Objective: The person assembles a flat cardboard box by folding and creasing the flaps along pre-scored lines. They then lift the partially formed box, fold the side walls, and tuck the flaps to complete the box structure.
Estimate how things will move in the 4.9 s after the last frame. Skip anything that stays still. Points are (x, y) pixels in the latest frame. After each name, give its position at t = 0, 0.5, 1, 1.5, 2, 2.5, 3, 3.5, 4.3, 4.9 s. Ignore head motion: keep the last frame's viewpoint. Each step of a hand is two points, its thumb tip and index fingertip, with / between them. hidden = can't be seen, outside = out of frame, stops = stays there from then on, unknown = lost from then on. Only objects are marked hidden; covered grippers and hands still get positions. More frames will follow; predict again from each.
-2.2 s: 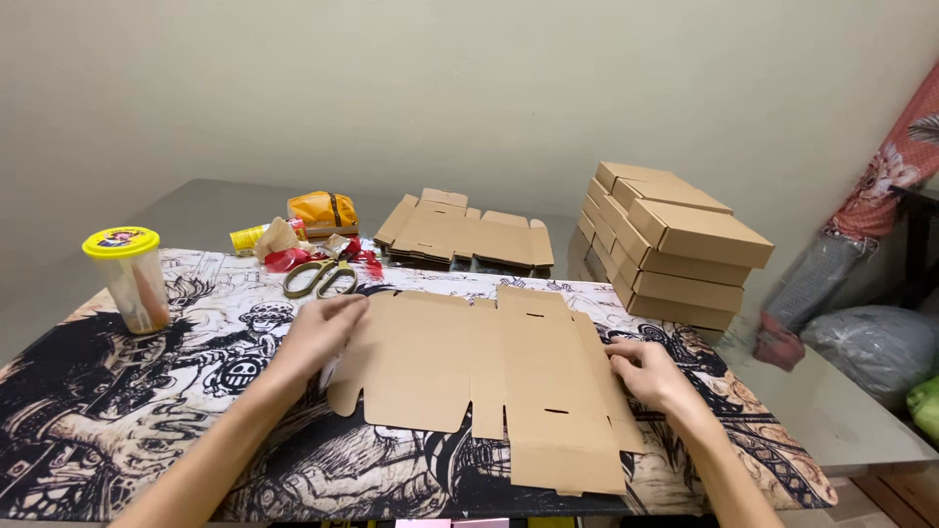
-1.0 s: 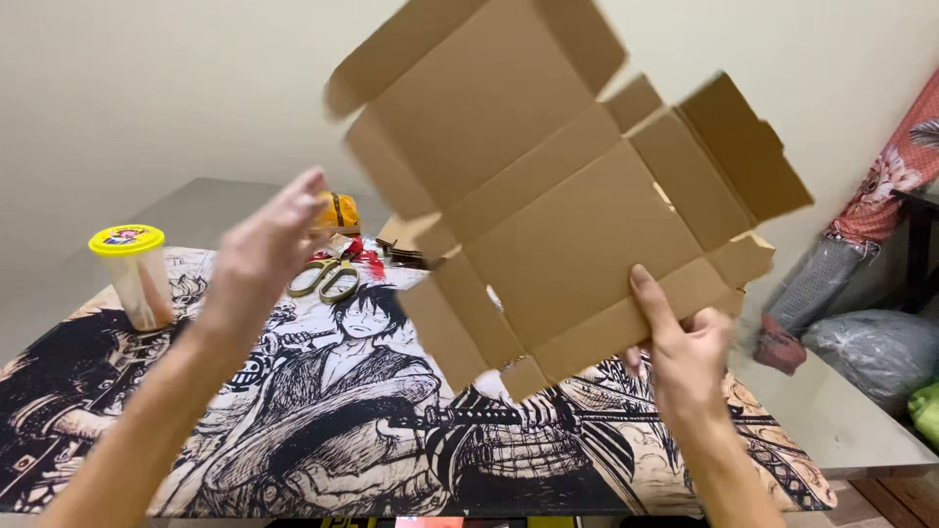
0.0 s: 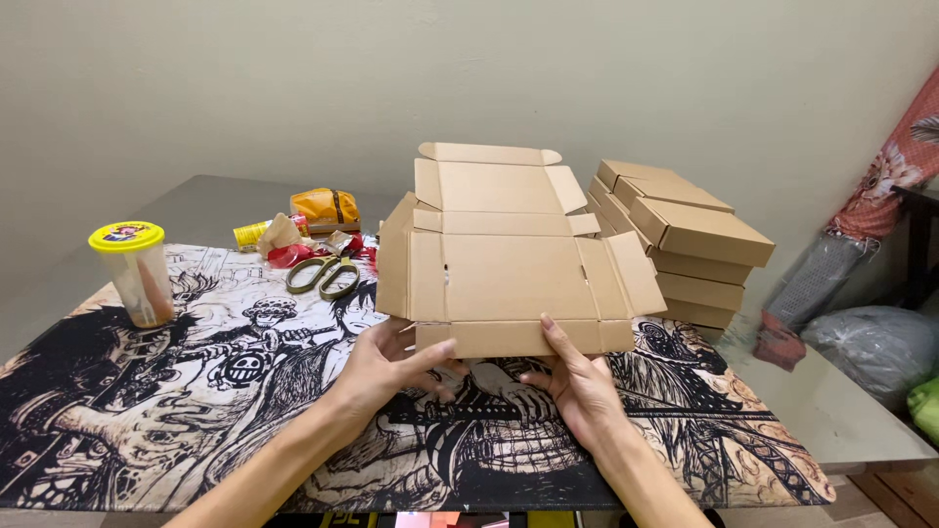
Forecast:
brown cardboard mailer box: (506, 257) (480, 235) (483, 235) (491, 239) (486, 243) (463, 242) (458, 242) (481, 241) (479, 255) (490, 251)
left hand: (451, 348)/(447, 317) (418, 334)/(408, 315) (420, 337)/(403, 316) (430, 342)/(429, 317) (408, 323)/(439, 311) (431, 345)/(446, 346) (419, 328)/(442, 329) (432, 336)/(444, 341) (421, 321)/(426, 309) (422, 312)/(405, 270)
right hand: (546, 329)/(543, 325) (592, 306)/(573, 298) (568, 315)/(552, 299) (574, 313)/(565, 293) (576, 316)/(567, 305) (572, 324)/(583, 309) (548, 322)/(551, 282) (553, 325)/(570, 294) (542, 326)/(550, 306) (533, 332)/(548, 306)

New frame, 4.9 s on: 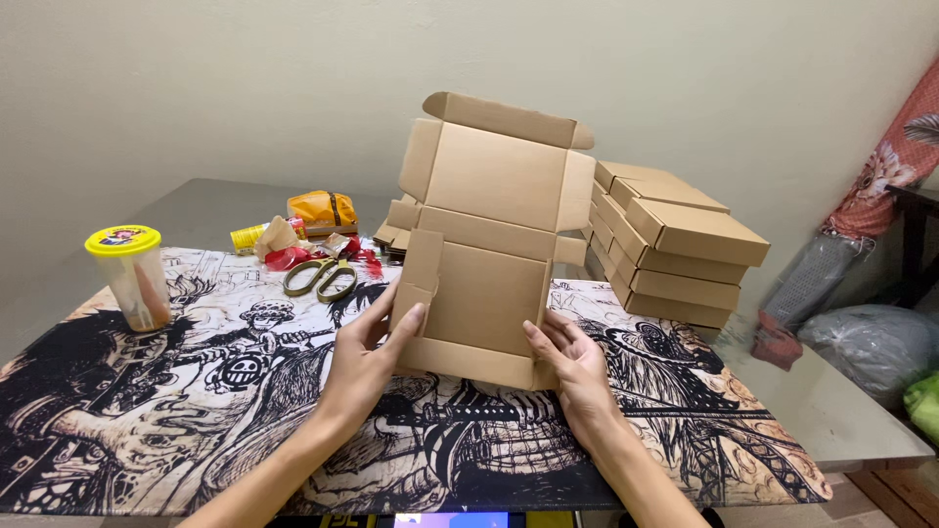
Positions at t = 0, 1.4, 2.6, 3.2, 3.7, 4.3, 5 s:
brown cardboard mailer box: (487, 252) (471, 289) (478, 337) (481, 359) (483, 396) (475, 409) (476, 412)
left hand: (419, 313)/(402, 271) (415, 319)/(413, 297) (402, 307)/(394, 300) (422, 319)/(417, 286) (412, 334)/(392, 304) (412, 348)/(397, 294) (413, 345)/(407, 314)
right hand: (530, 332)/(546, 306) (545, 339)/(560, 307) (553, 330)/(570, 276) (563, 314)/(549, 292) (573, 313)/(571, 301) (558, 335)/(549, 301) (550, 340)/(541, 299)

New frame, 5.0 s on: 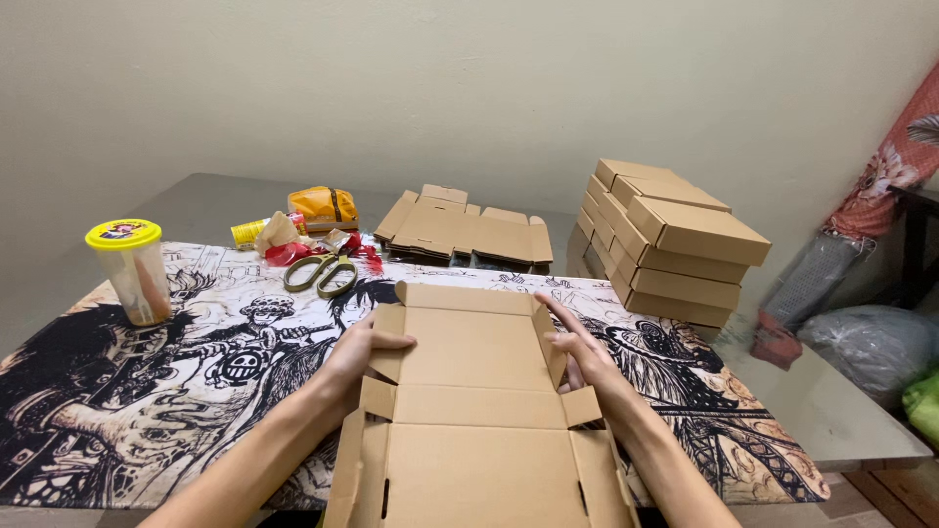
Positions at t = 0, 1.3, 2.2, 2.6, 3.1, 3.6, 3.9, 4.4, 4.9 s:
brown cardboard mailer box: (477, 411) (478, 360) (474, 352) (486, 360) (489, 361) (485, 359) (482, 352) (447, 314) (437, 299)
left hand: (414, 344)/(408, 312) (419, 333)/(424, 319) (429, 334)/(419, 365) (446, 354)/(432, 380) (432, 382)/(463, 319) (434, 378)/(453, 338) (425, 371)/(445, 354) (406, 336)/(396, 327) (398, 322)/(380, 314)
right hand: (551, 339)/(542, 298) (568, 353)/(562, 313) (558, 346)/(574, 303) (565, 346)/(565, 328) (560, 345)/(566, 318) (550, 346)/(571, 301) (559, 335)/(574, 315) (560, 315)/(585, 285) (483, 380)/(546, 284)

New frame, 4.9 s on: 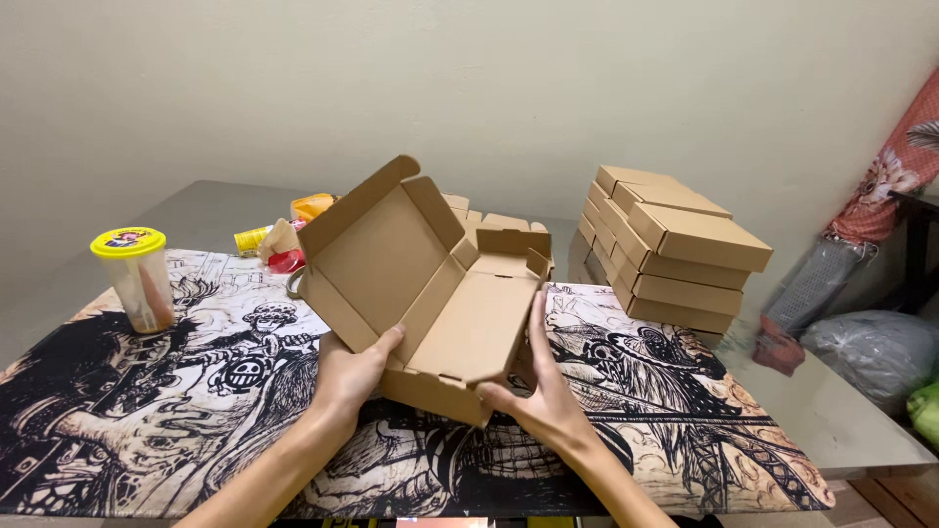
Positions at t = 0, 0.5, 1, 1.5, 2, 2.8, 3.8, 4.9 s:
brown cardboard mailer box: (437, 305) (462, 309) (455, 303) (459, 294) (464, 282) (463, 257) (425, 297) (480, 304)
left hand: (399, 328)/(381, 320) (427, 337)/(428, 323) (430, 331)/(426, 318) (433, 336)/(435, 333) (430, 346)/(428, 330) (423, 326)/(433, 325) (440, 359)/(454, 374) (397, 330)/(417, 311)
right hand: (484, 387)/(546, 290) (510, 344)/(539, 290) (528, 335)/(540, 289) (521, 341)/(542, 287) (516, 349)/(548, 283) (530, 328)/(545, 288) (459, 406)/(464, 369) (517, 350)/(518, 319)

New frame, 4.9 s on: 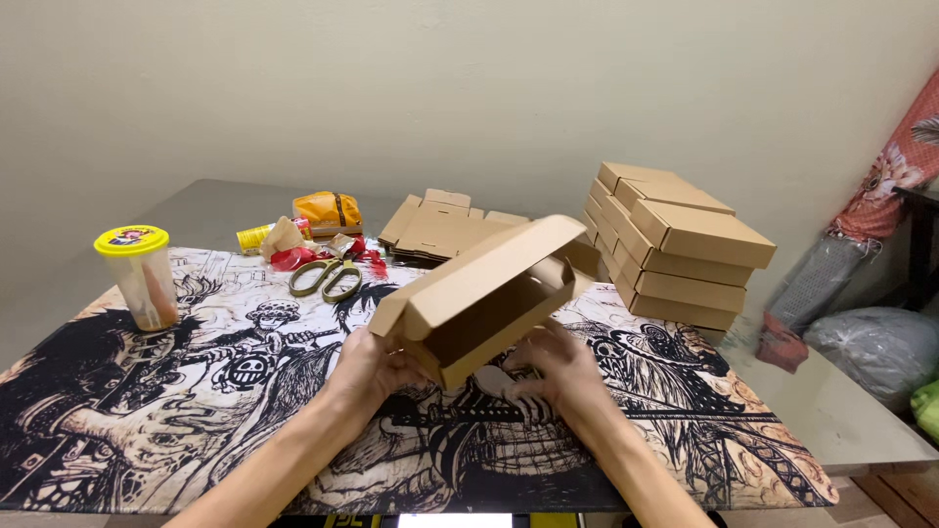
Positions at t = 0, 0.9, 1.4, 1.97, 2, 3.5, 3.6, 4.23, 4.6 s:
brown cardboard mailer box: (481, 301) (478, 331) (482, 316) (473, 310) (477, 310) (506, 274) (507, 267) (485, 268) (514, 282)
left hand: (399, 327)/(419, 308) (413, 315)/(415, 327) (392, 321)/(411, 322) (356, 299)/(399, 302) (354, 294)/(404, 302) (443, 356)/(426, 316) (443, 365)/(434, 316) (442, 338)/(459, 323) (469, 382)/(474, 335)
right hand: (519, 347)/(520, 316) (567, 331)/(539, 329) (563, 331)/(527, 341) (526, 354)/(515, 349) (526, 353)/(519, 344) (545, 331)/(534, 314) (552, 322)/(518, 305) (514, 343)/(516, 305) (511, 342)/(523, 326)

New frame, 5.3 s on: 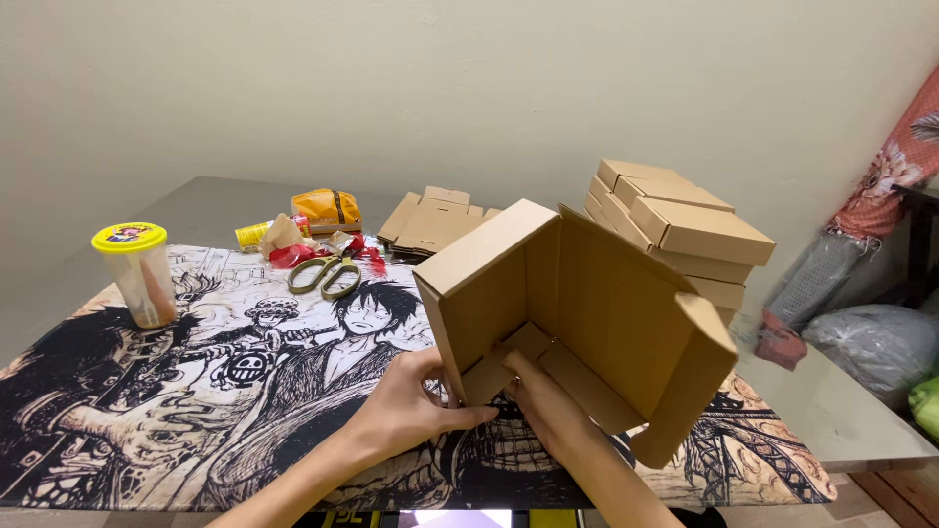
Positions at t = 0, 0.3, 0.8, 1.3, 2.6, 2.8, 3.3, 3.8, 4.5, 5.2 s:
brown cardboard mailer box: (558, 323) (558, 330) (555, 323) (529, 306) (506, 288) (508, 284) (493, 265) (489, 279) (492, 291) (483, 318)
left hand: (493, 412)/(480, 394) (485, 416)/(482, 396) (486, 413)/(488, 393) (484, 405)/(483, 395) (431, 341)/(420, 273) (424, 326)/(410, 263) (426, 327)/(393, 281) (417, 310)/(424, 291) (411, 300)/(434, 309) (421, 309)/(406, 271)
right hand: (496, 349)/(492, 335) (499, 352)/(479, 351) (492, 358)/(480, 350) (494, 358)/(502, 344) (564, 315)/(551, 317) (568, 322)/(566, 307) (564, 319)/(543, 309) (570, 323)/(553, 299) (566, 316)/(565, 303) (546, 311)/(550, 310)

